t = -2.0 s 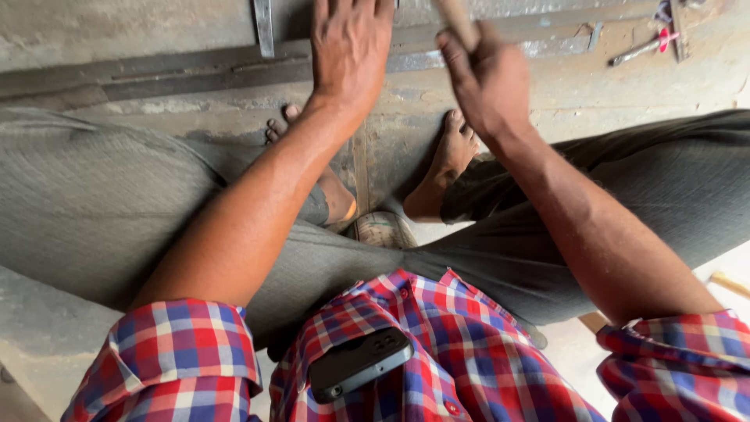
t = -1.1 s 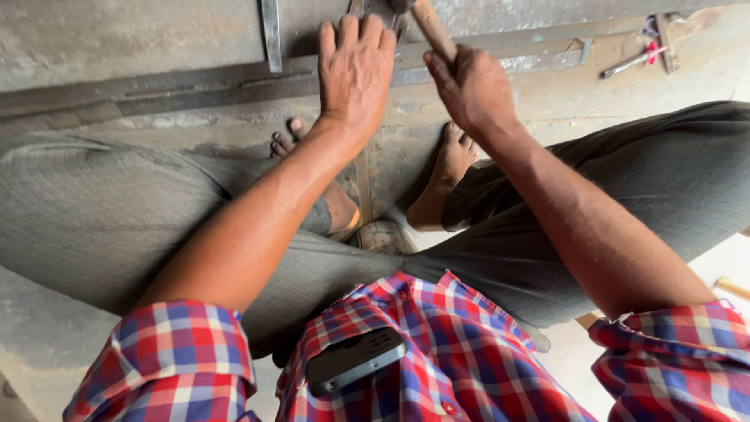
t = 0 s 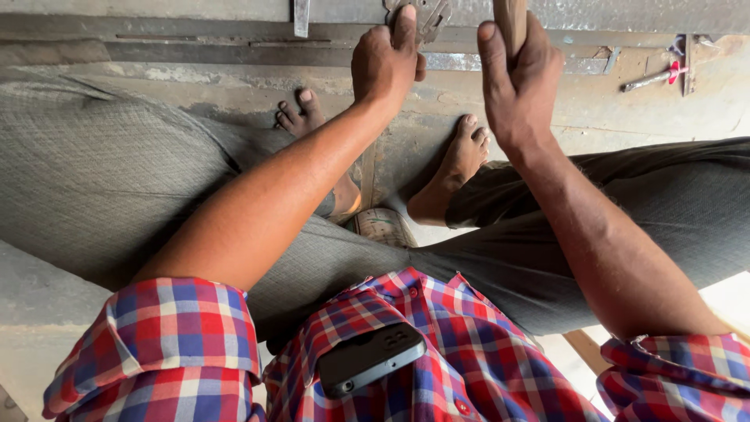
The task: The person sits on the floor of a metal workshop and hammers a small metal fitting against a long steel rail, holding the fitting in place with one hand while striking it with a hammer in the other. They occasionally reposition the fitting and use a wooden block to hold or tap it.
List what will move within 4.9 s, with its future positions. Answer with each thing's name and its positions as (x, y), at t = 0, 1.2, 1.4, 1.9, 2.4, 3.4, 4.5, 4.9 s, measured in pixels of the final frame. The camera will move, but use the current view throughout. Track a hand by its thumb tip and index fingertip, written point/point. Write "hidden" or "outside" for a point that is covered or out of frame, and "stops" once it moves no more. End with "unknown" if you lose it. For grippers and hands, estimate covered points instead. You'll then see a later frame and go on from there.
wooden-handled hammer: (510, 21) (450, 12) (441, 8) outside (518, 14) outside outside outside
small metal fitting plate: (418, 15) (415, 1) outside outside outside outside stops
left hand: (413, 12)/(413, 59) (412, 11)/(404, 55) (413, 17)/(407, 47) (412, 11)/(420, 21) (418, 4)/(422, 43) outside/(418, 26) outside/(390, 17) (403, 6)/(415, 24)
right hand: (479, 29)/(481, 43) (448, 45)/(468, 47) (443, 37)/(458, 44) (468, 32)/(458, 23) (474, 31)/(484, 39) (456, 17)/(469, 48) (442, 24)/(461, 52) (457, 19)/(461, 52)

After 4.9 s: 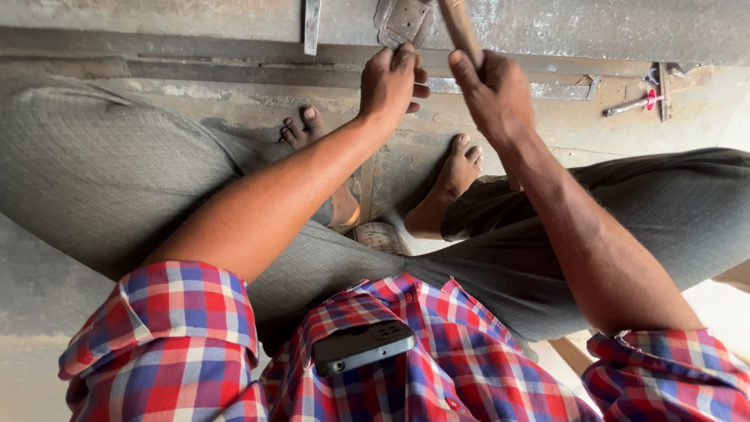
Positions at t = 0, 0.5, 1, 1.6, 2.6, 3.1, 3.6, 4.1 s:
wooden-handled hammer: (462, 32) (492, 37) (440, 44) (448, 44) (466, 46) (451, 48) (446, 43) (500, 37)
small metal fitting plate: (404, 20) (406, 30) (398, 34) (400, 32) (402, 37) (396, 42) (400, 32) (400, 28)
left hand: (406, 47)/(417, 63) (413, 41)/(420, 69) (416, 45)/(420, 62) (412, 37)/(413, 63) (405, 38)/(418, 64) (408, 38)/(418, 68) (407, 40)/(413, 64) (389, 29)/(405, 67)
right hand: (456, 56)/(460, 87) (466, 55)/(466, 65) (441, 61)/(458, 79) (431, 61)/(450, 77) (455, 55)/(459, 75) (436, 58)/(449, 67) (437, 60)/(459, 82) (479, 33)/(486, 65)

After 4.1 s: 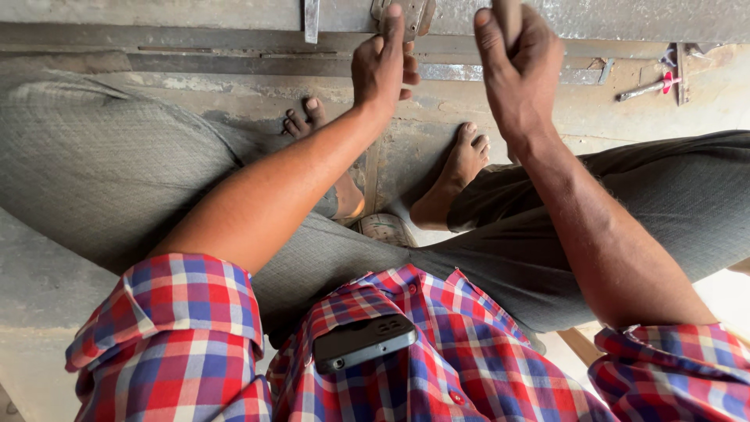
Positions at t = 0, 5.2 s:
wooden-handled hammer: (507, 20) (477, 10)
right hand: (485, 17)/(493, 50) (461, 29)/(472, 57)

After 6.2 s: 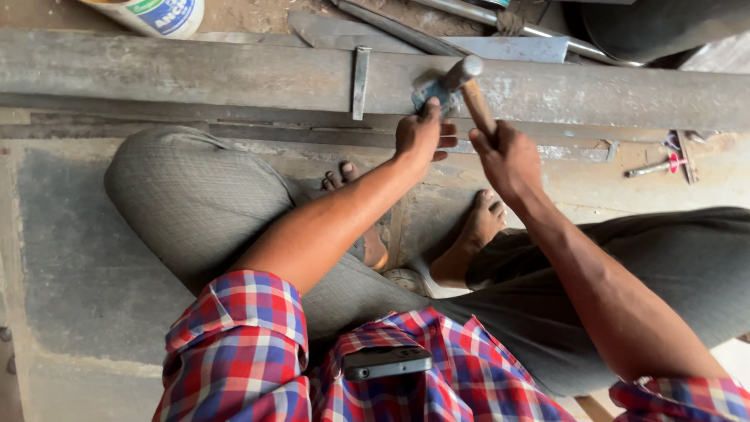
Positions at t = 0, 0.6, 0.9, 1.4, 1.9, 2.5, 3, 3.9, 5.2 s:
wooden-handled hammer: (476, 103) (507, 110) (492, 102) (530, 119) (464, 115) (491, 115) (490, 126) (494, 116) (481, 113)
small metal fitting plate: (434, 95) (433, 104) (432, 103) (436, 105) (429, 105) (432, 112) (435, 121) (432, 105) (432, 107)
left hand: (435, 100)/(447, 121) (440, 111)/(444, 133) (440, 112)/(441, 132) (436, 118)/(444, 127) (435, 118)/(440, 127) (430, 114)/(434, 136) (435, 118)/(437, 137) (436, 114)/(434, 139) (434, 114)/(431, 136)
right hand: (472, 132)/(483, 142) (481, 123)/(486, 132) (476, 123)/(480, 136) (488, 116)/(495, 132) (459, 130)/(473, 146) (482, 123)/(485, 138) (473, 130)/(481, 146) (464, 126)/(473, 129) (466, 124)/(483, 144)

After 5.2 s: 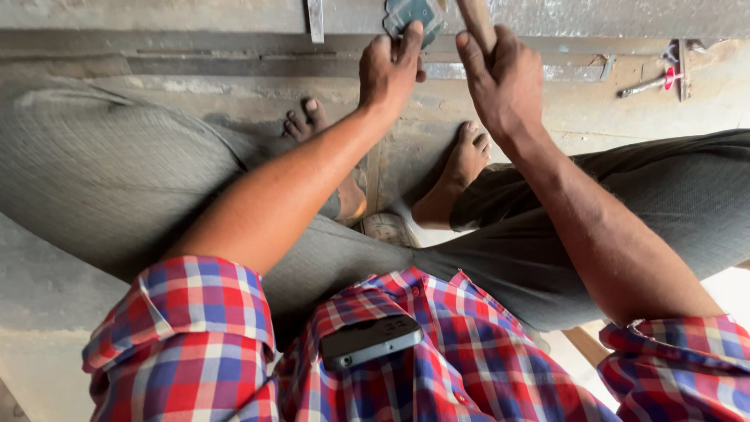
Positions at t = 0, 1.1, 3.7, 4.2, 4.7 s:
wooden-handled hammer: (476, 22) (528, 26) hidden (497, 67) (507, 55)
left hand: (417, 26)/(413, 56) (357, 20)/outside unknown
right hand: (458, 39)/(476, 64) (507, 19)/(503, 60) (473, 60)/(480, 92) (474, 50)/(487, 83) (484, 39)/(497, 76)

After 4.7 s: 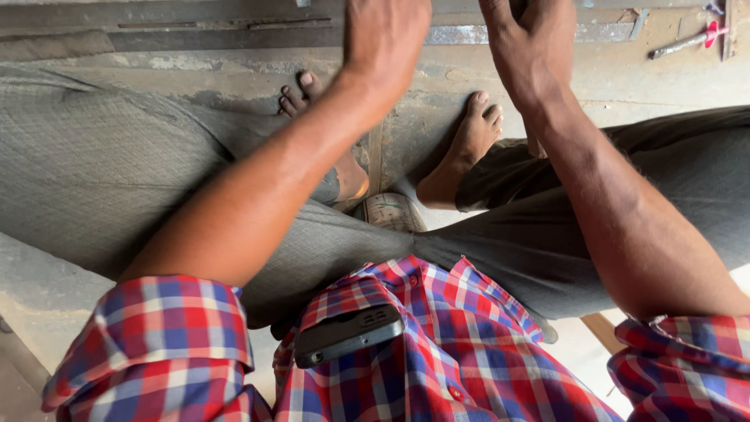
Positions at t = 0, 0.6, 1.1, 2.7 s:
wooden-handled hammer: (519, 8) (508, 12) outside outside
right hand: outside/(508, 34) outside/(475, 19) (456, 7)/(468, 25) outside

